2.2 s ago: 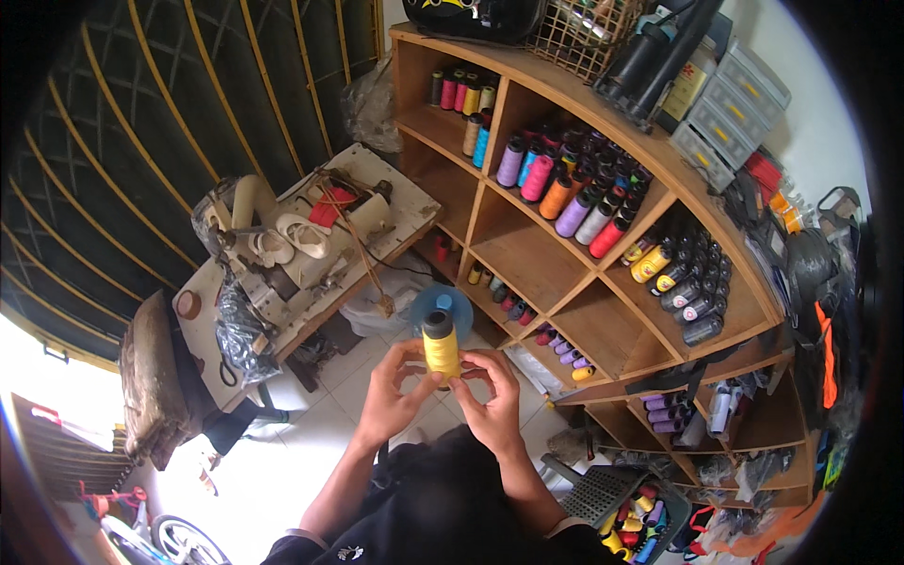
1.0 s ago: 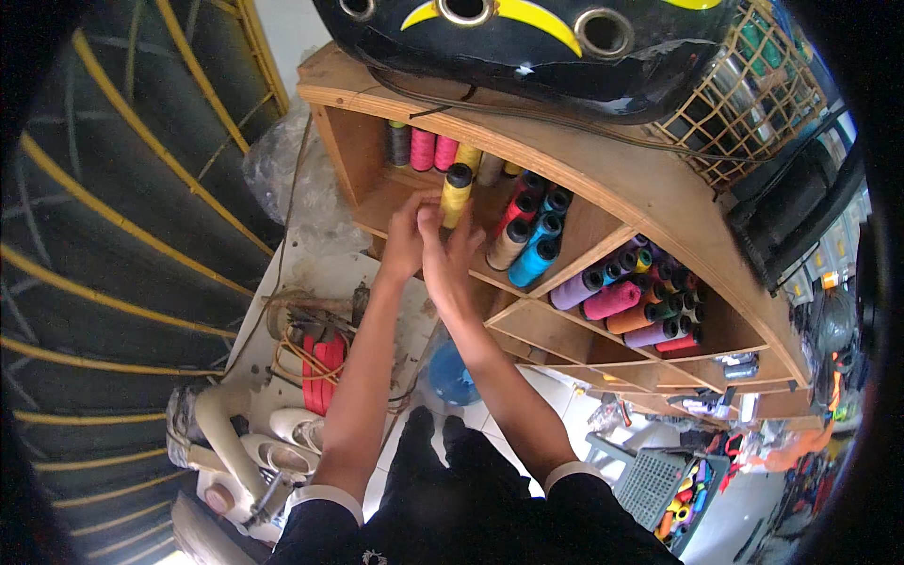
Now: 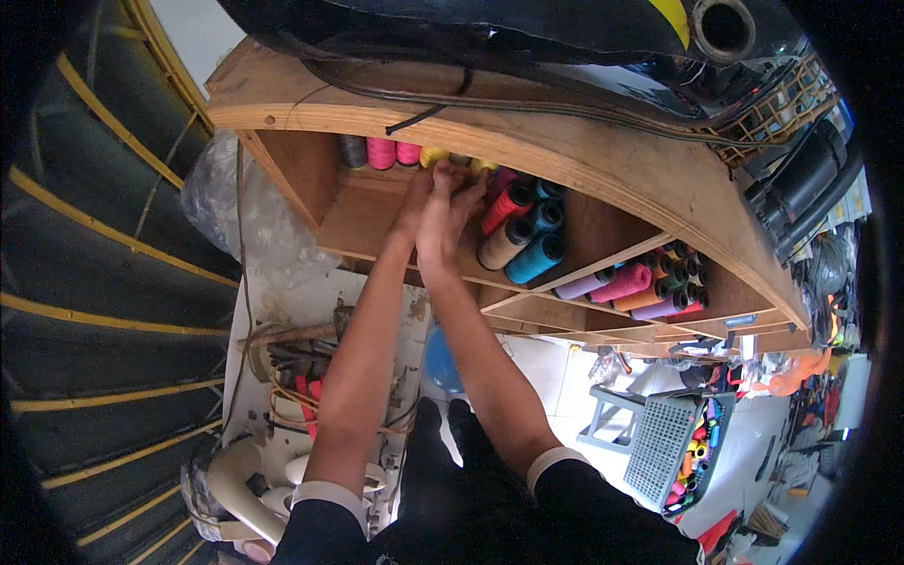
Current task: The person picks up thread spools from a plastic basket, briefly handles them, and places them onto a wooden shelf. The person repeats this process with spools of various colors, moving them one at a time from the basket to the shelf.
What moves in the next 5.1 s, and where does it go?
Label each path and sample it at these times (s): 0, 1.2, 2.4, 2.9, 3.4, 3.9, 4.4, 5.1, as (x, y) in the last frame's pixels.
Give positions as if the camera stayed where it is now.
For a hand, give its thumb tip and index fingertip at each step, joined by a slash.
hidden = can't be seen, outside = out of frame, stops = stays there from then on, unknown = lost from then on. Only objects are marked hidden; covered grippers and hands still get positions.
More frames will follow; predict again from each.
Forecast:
left hand: (457, 174)/(465, 165) (452, 185)/(451, 172) (465, 186)/(476, 171) (485, 179)/(497, 170) (473, 184)/(487, 171) (400, 309)/(415, 311) (494, 414)/(487, 418) (555, 412)/(547, 415)
right hand: (437, 166)/(486, 172) (448, 164)/(477, 162) (471, 315)/(516, 286) (465, 316)/(518, 286) (464, 321)/(519, 288) (472, 408)/(471, 393) (541, 463)/(543, 459) (578, 511)/(578, 509)

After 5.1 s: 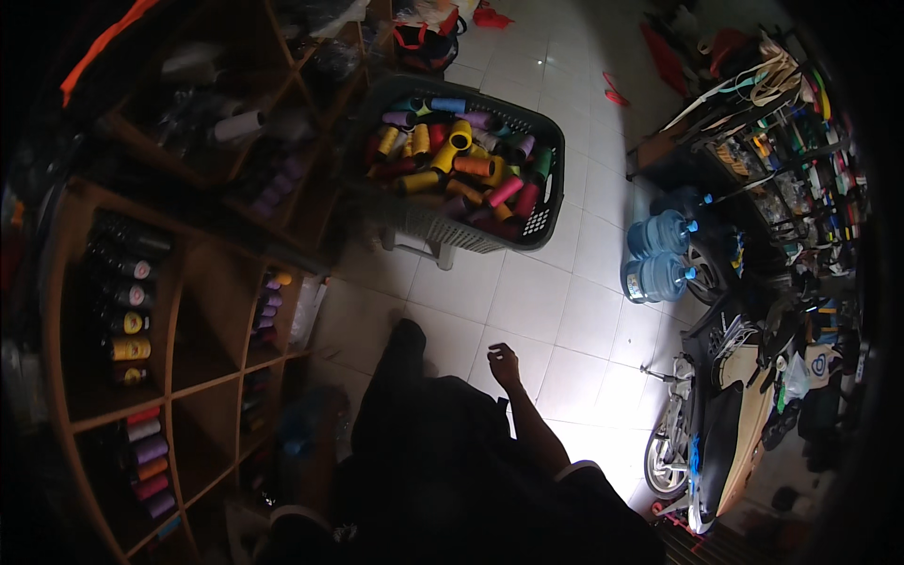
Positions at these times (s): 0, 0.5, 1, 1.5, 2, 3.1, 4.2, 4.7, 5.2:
yellow thread spool: (388, 140) (388, 140) (388, 140) (385, 134) (389, 124) (356, 73) (334, 85) (348, 58) (330, 75)
left hand: (339, 385)/(343, 391) (350, 322)/(352, 328) (396, 447)/(403, 446) (404, 427)/(410, 429) (391, 198)/(363, 191) (349, 173)/(353, 167) (313, 182)/(332, 155) (318, 166)/(355, 144) (301, 174)/(349, 141)
right hand: (489, 352)/(490, 347) (453, 227)/(456, 222) (393, 161)/(395, 164) (382, 148)/(402, 153) (397, 150)/(383, 149) (378, 134)/(370, 116) (370, 128)/(360, 115) (368, 126)/(349, 114) (360, 124)/(347, 116)

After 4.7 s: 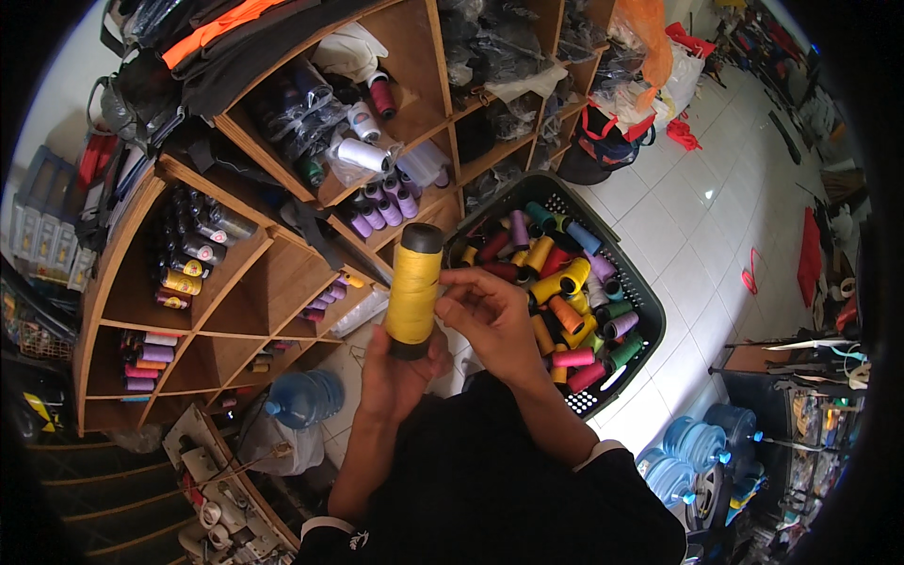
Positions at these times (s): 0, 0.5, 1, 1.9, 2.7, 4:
yellow thread spool: (414, 291) (401, 282) (412, 286) (403, 278) (392, 295) (393, 303)
left hand: (372, 321)/(427, 303) (360, 308)/(423, 298) (366, 307)/(429, 306) (393, 333)/(390, 314) (355, 343)/(398, 315) (346, 342)/(391, 320)
right hand: (440, 308)/(433, 276) (436, 297)/(431, 276) (421, 306)/(418, 270) (429, 319)/(429, 273) (425, 327)/(418, 296) (433, 307)/(437, 304)

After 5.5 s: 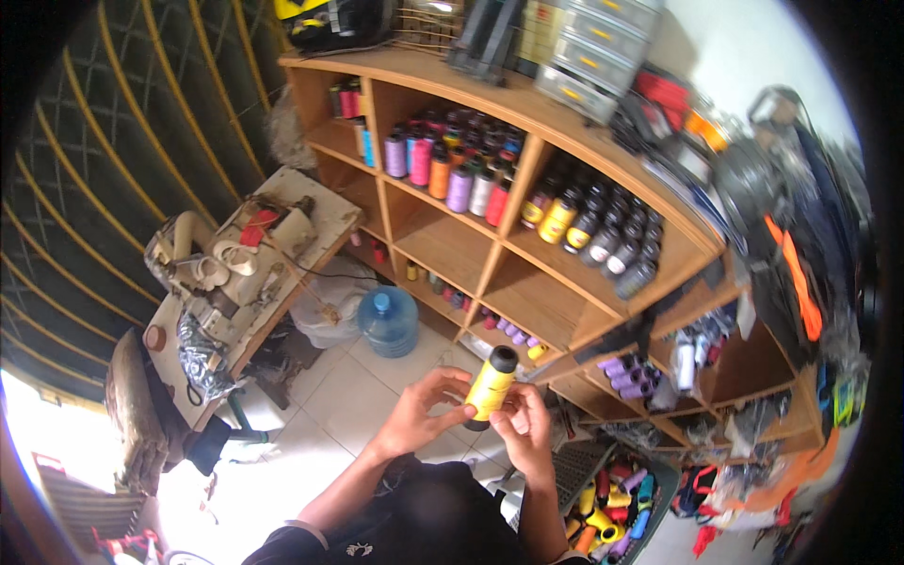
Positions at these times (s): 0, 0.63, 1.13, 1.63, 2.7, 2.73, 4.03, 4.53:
yellow thread spool: (492, 387) (339, 278) (314, 167) (333, 118) (332, 110) (333, 109) (327, 108) hidden
left hand: (473, 411)/(472, 386) (342, 307)/(340, 285) (317, 189)/(313, 176) (329, 139)/(329, 122) (332, 132)/(332, 119) (333, 131)/(333, 119) (371, 305)/(374, 300) (357, 362)/(354, 363)
right hand: (492, 414)/(502, 388) (357, 301)/(362, 286) (323, 186)/(330, 175) (337, 126)/(342, 121) (343, 119)/(343, 120) (343, 118)/(343, 120) (390, 318)/(389, 330) (379, 517)/(371, 519)

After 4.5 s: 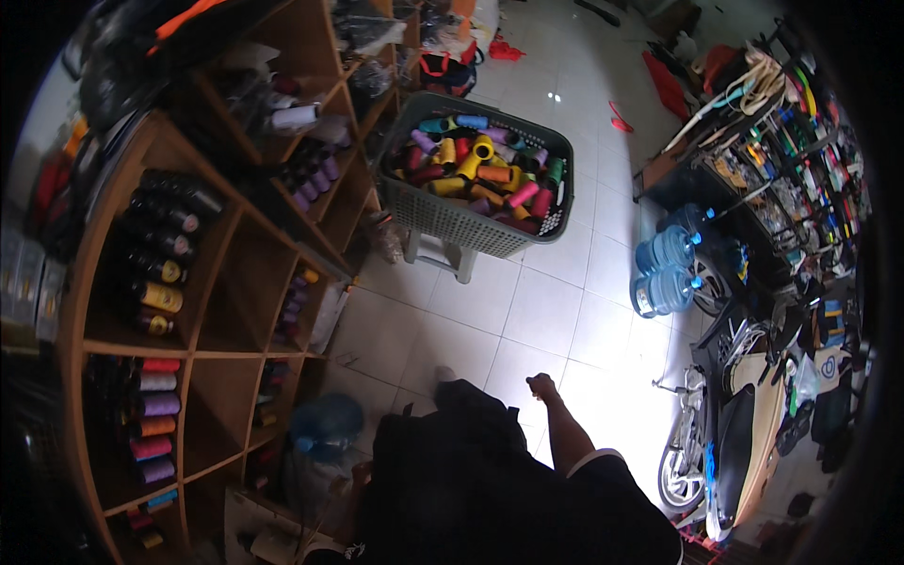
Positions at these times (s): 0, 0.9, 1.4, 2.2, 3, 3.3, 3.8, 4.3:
light purple thread spool: (422, 140) (422, 140) (422, 140) (422, 140) (419, 157) (425, 140) (412, 111) (408, 101)
left hand: (371, 455)/(373, 457) (361, 354)/(365, 355) (402, 402)/(407, 403) (413, 359)/(417, 365) (410, 360)/(412, 363) (389, 270)/(383, 272) (428, 123)/(413, 125) (441, 116)/(407, 116)
right hand: (524, 381)/(529, 387) (479, 227)/(479, 228) (449, 193)/(450, 178) (418, 171)/(423, 162) (410, 167)/(429, 162) (423, 152)/(434, 149) (447, 139)/(446, 108) (438, 106)/(435, 95)

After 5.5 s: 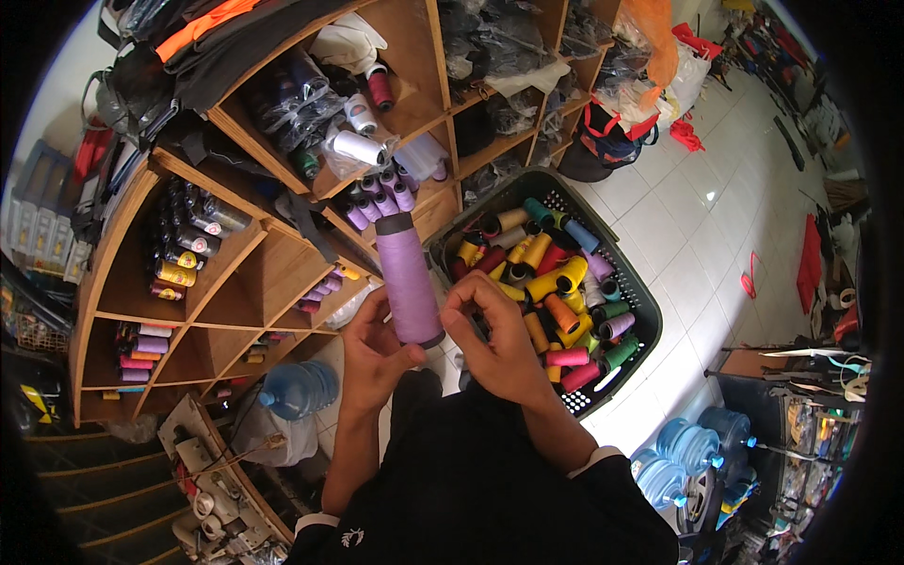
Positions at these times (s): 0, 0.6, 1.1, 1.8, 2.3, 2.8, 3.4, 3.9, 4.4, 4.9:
light purple thread spool: (408, 281) (400, 272) (405, 275) (396, 273) (387, 285) (370, 271) (392, 285) (382, 277) (366, 281) (382, 278)
left hand: (422, 349)/(400, 285) (416, 319)/(380, 289) (379, 310)/(399, 289) (396, 326)/(384, 299) (413, 328)/(367, 331) (389, 316)/(354, 313) (361, 327)/(396, 296) (349, 314)/(393, 294) (370, 339)/(372, 302) (383, 326)/(376, 311)
right hand: (446, 318)/(451, 314) (452, 328)/(458, 330) (429, 319)/(434, 315) (445, 316)/(461, 303) (413, 331)/(417, 312) (430, 307)/(438, 306) (394, 333)/(408, 293) (415, 318)/(420, 292) (411, 320)/(417, 311) (424, 326)/(430, 315)

